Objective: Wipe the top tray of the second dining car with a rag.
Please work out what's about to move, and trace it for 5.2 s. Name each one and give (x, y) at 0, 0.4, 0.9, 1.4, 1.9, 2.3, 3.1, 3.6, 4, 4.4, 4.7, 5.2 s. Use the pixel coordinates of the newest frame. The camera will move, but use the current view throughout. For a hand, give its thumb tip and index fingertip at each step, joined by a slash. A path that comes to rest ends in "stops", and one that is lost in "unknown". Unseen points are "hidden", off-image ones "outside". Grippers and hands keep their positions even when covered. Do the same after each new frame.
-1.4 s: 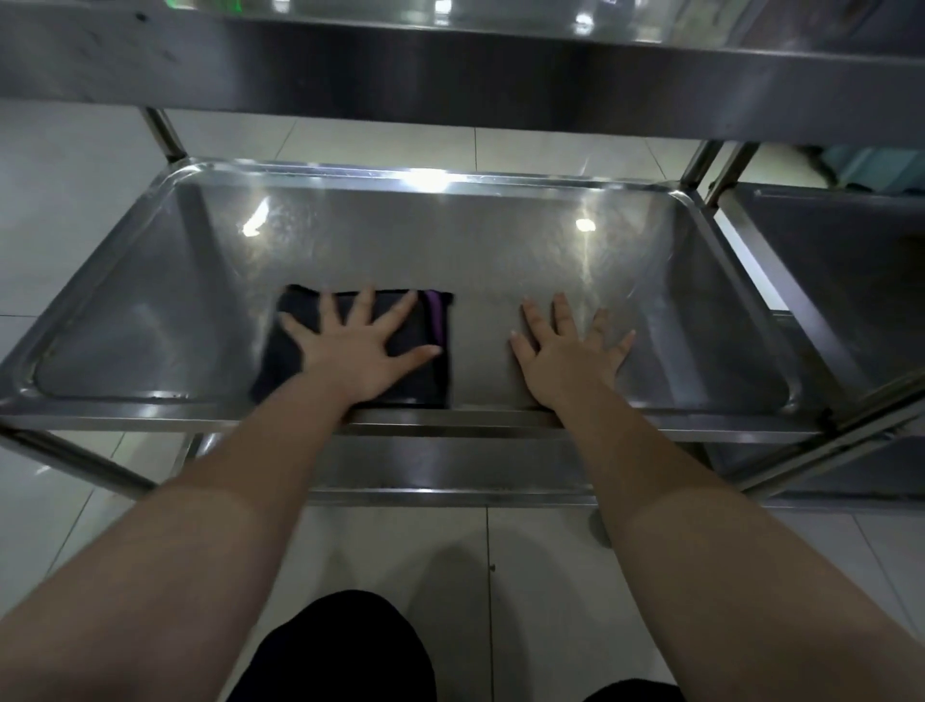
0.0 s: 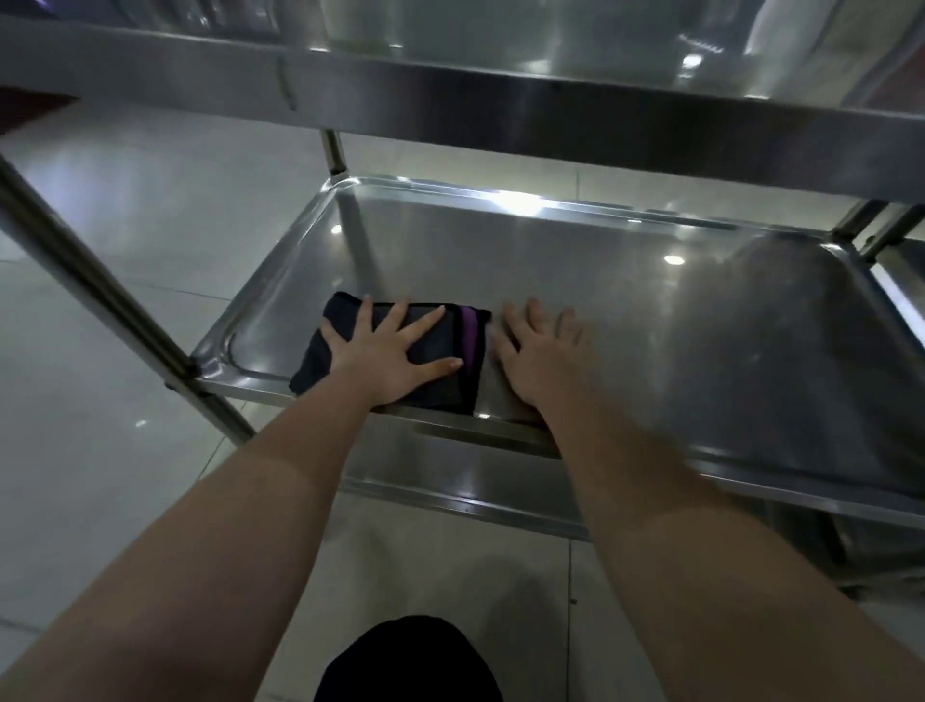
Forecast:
dark gray rag with purple lining: (396, 355) (347, 350) (303, 353) (329, 289) (317, 314) (309, 348) (386, 357) (372, 353) (409, 358) (495, 365) (544, 362) (562, 369)
left hand: (459, 362)/(440, 303) (417, 349)/(399, 294) (355, 362)/(340, 304) (382, 289)/(372, 246) (367, 316)/(358, 265) (357, 361)/(350, 298) (448, 364)/(432, 303) (433, 356)/(411, 297) (468, 369)/(451, 306) (569, 381)/(542, 316) (593, 356)/(578, 309) (523, 326)/(527, 288)
right hand: (497, 331)/(511, 304) (452, 349)/(453, 312) (445, 343)/(452, 308) (437, 346)/(447, 308) (433, 352)/(445, 311) (435, 354)/(446, 313) (520, 359)/(534, 317) (515, 358)/(532, 316) (571, 360)/(582, 321) (608, 361)/(617, 326) (646, 329)/(653, 301) (524, 361)/(533, 319)

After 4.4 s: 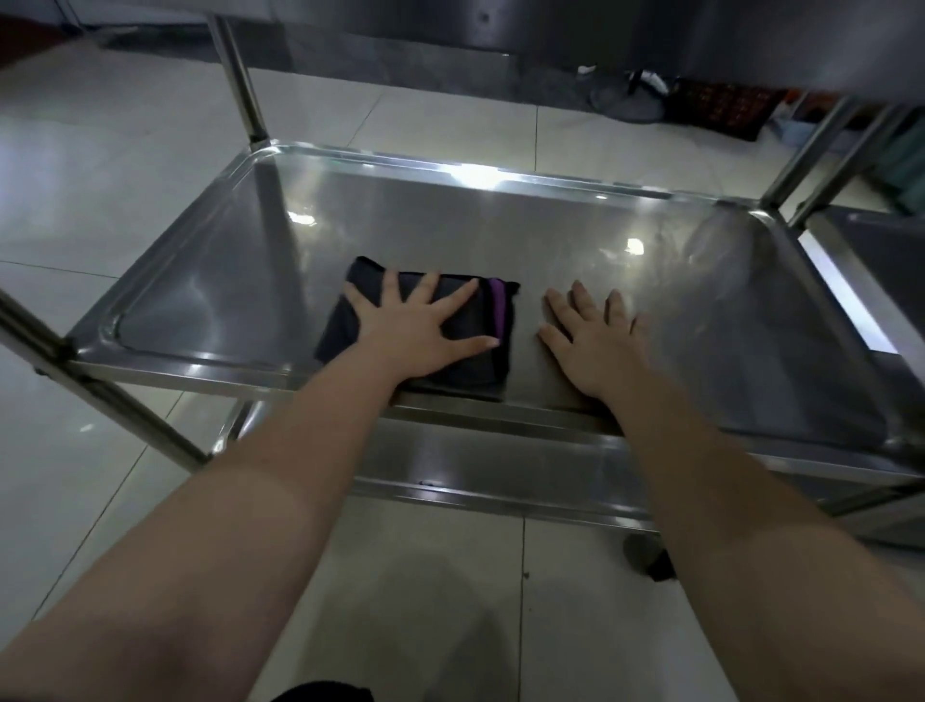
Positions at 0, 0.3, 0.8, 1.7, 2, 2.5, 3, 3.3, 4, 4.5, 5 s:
dark gray rag with purple lining: (423, 327) (474, 323) (495, 331) (619, 343) (818, 363) (620, 358) (618, 355) (619, 342) (647, 563) (597, 532) (627, 428)
left hand: (497, 339)/(474, 276) (522, 313)/(509, 268) (453, 286)/(457, 248) (518, 306)/(518, 272) (525, 309)/(526, 275) (521, 298)/(539, 266) (603, 403)/(601, 362) (598, 335)/(599, 324) (610, 532)/(603, 509) (567, 505)/(571, 497) (603, 434)/(609, 421)
right hand: (542, 322)/(552, 288) (576, 285)/(585, 258) (454, 323)/(465, 280) (567, 339)/(578, 293) (756, 355)/(775, 320) (586, 365)/(592, 310) (644, 370)/(634, 358) (664, 330)/(656, 331) (674, 560)/(672, 530) (622, 530)/(612, 515) (661, 455)/(643, 434)

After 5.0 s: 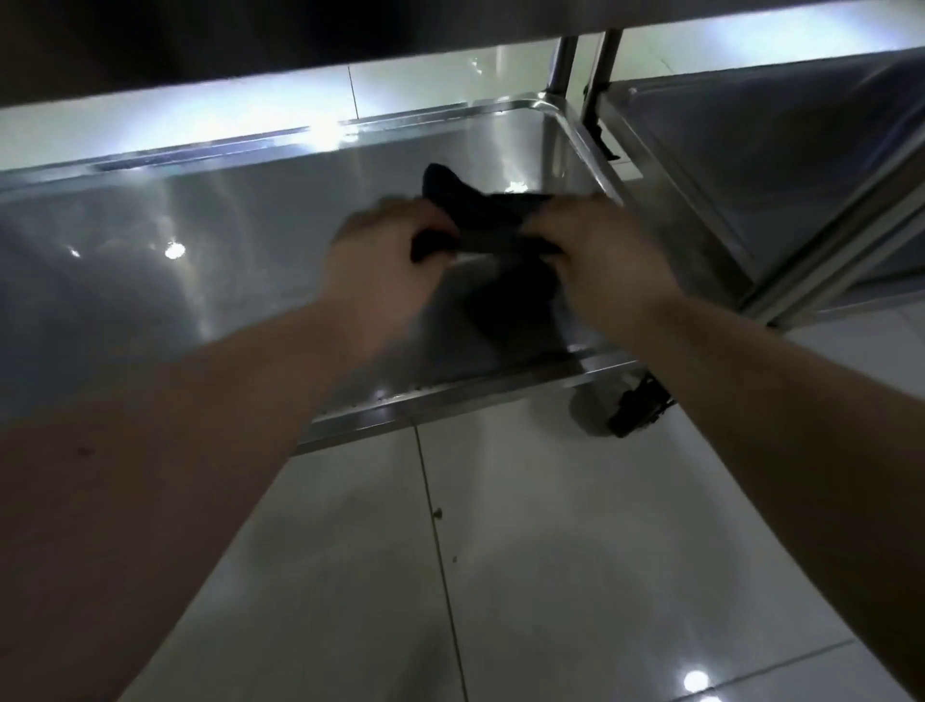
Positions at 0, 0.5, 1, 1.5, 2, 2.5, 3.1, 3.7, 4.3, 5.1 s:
dark gray rag with purple lining: (488, 224) (505, 299) (518, 230) (528, 236) (591, 281) (597, 290) (588, 300) (389, 341) (327, 330) (156, 379)
left hand: (447, 245)/(453, 222) (369, 267)/(359, 220) (371, 267)/(359, 228) (366, 272)/(339, 234) (338, 300)/(329, 257) (330, 300)/(324, 259) (329, 300)/(325, 260) (341, 311)/(342, 253) (377, 327)/(344, 269) (234, 359)/(198, 303)
right hand: (559, 253)/(521, 230) (420, 309)/(443, 247) (442, 230)/(466, 184) (454, 247)/(476, 201) (513, 291)/(535, 237) (529, 301)/(551, 246) (517, 313)/(546, 254) (402, 301)/(429, 247) (417, 338)/(436, 286) (353, 344)/(371, 290)

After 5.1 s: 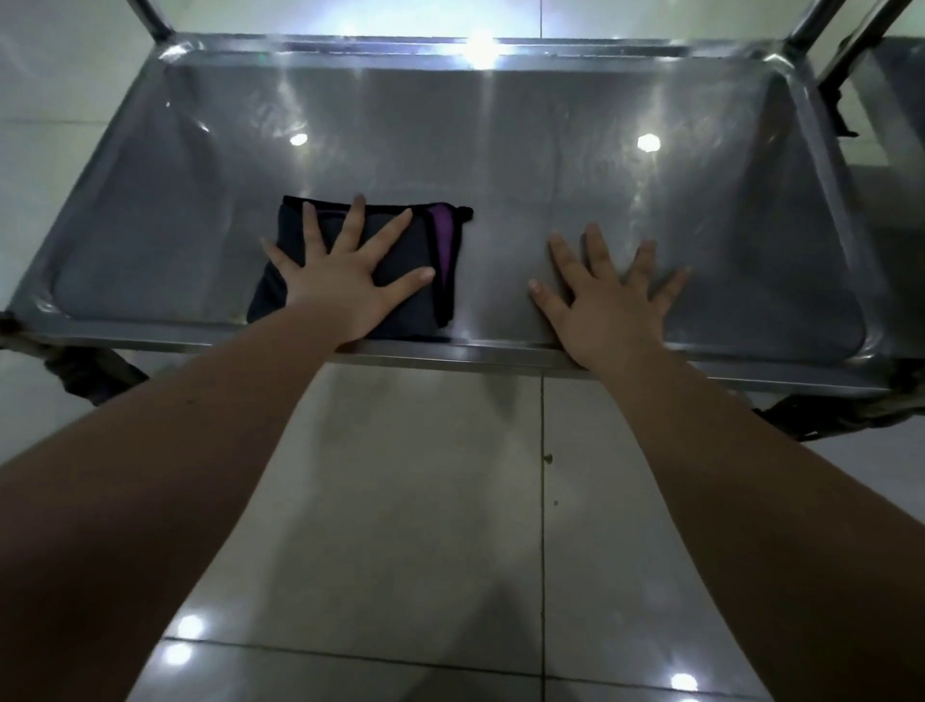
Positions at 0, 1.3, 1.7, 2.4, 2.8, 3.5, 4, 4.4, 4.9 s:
dark gray rag with purple lining: (361, 269) (367, 286) (226, 281) (207, 277) (125, 287) (148, 270) (153, 286) (199, 206) (178, 294)
left hand: (431, 268)/(406, 207) (426, 304)/(405, 234) (303, 286)/(283, 222) (282, 275)/(265, 214) (196, 288)/(172, 226) (208, 264)/(187, 205) (217, 285)/(196, 221) (262, 206)/(238, 153) (249, 307)/(222, 234)
right hand: (534, 281)/(559, 230) (442, 262)/(458, 218) (423, 293)/(437, 242) (415, 280)/(434, 231) (348, 276)/(368, 227) (297, 266)/(317, 218) (296, 264)/(312, 217) (297, 265)/(312, 215) (318, 254)/(331, 202)

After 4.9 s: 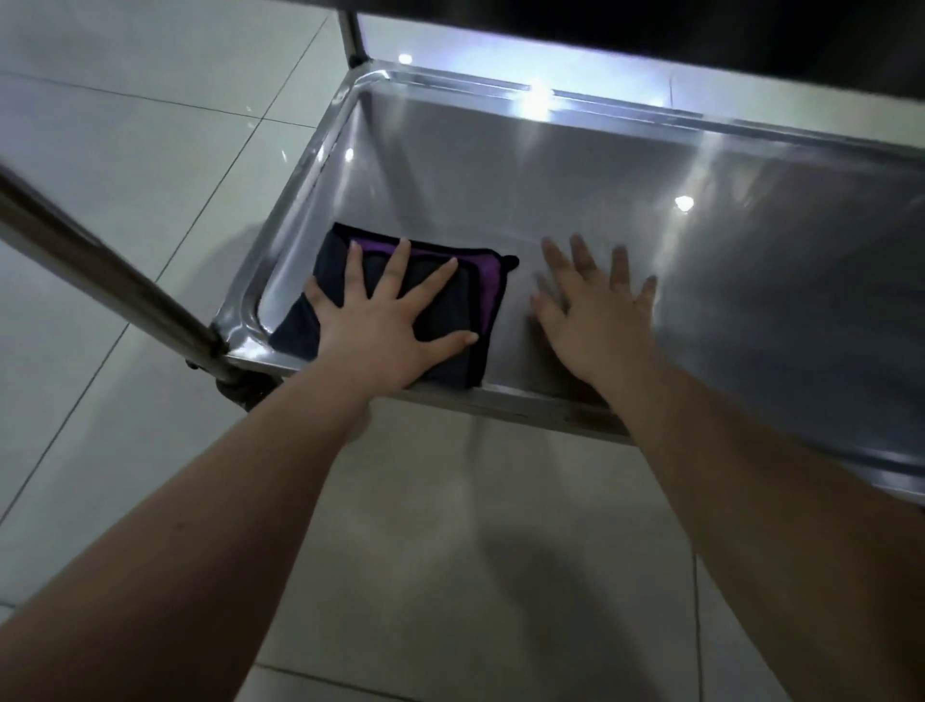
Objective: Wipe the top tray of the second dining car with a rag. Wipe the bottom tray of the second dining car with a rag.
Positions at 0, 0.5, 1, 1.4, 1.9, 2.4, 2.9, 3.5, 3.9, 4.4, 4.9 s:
dark gray rag with purple lining: (397, 308) (414, 313) (635, 327) (632, 334) outside (814, 379) (690, 371) (694, 370) (714, 351) outside hidden
left hand: (472, 333)/(448, 253) (498, 335)/(469, 258) (735, 347)/(690, 281) (531, 291)/(524, 242) (571, 321)/(564, 272) (567, 323)/(563, 274) (565, 305)/(566, 266) (668, 441)/(663, 391) (692, 359)/(678, 345) (883, 618)/(834, 515) unknown
right hand: (535, 287)/(549, 236) (739, 357)/(743, 308) (760, 352)/(771, 306) (561, 329)/(568, 273) (842, 385)/(863, 328) (753, 387)/(766, 327) (609, 387)/(612, 324) (739, 438)/(724, 383) (786, 378)/(760, 370) outside unknown

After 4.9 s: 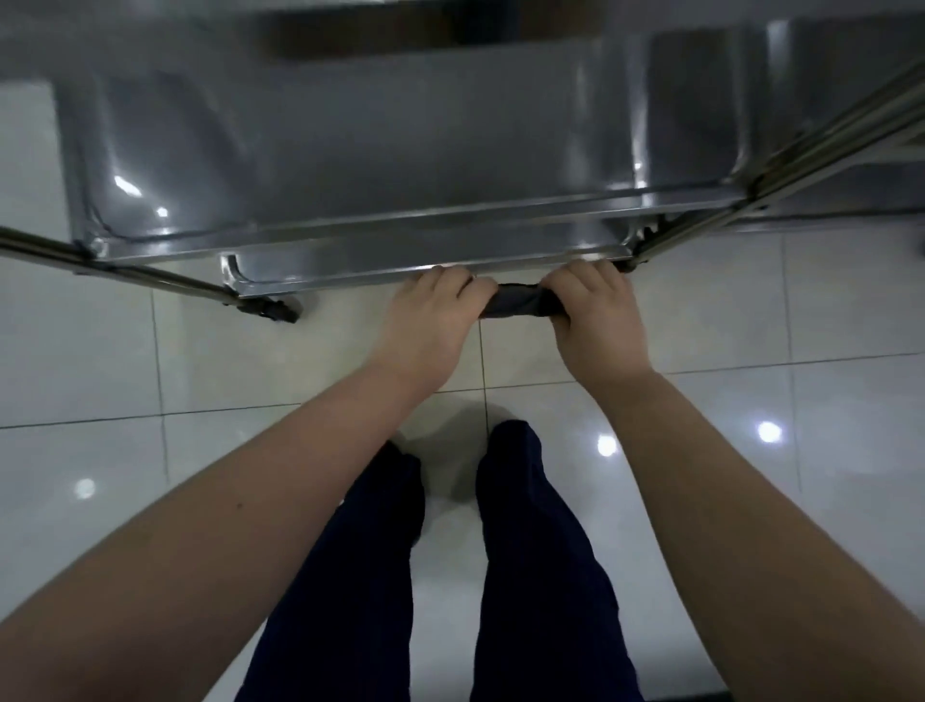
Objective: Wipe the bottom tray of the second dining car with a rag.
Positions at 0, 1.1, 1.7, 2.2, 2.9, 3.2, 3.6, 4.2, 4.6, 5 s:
dark gray rag with purple lining: (517, 301) hidden hidden outside outside outside outside outside outside outside

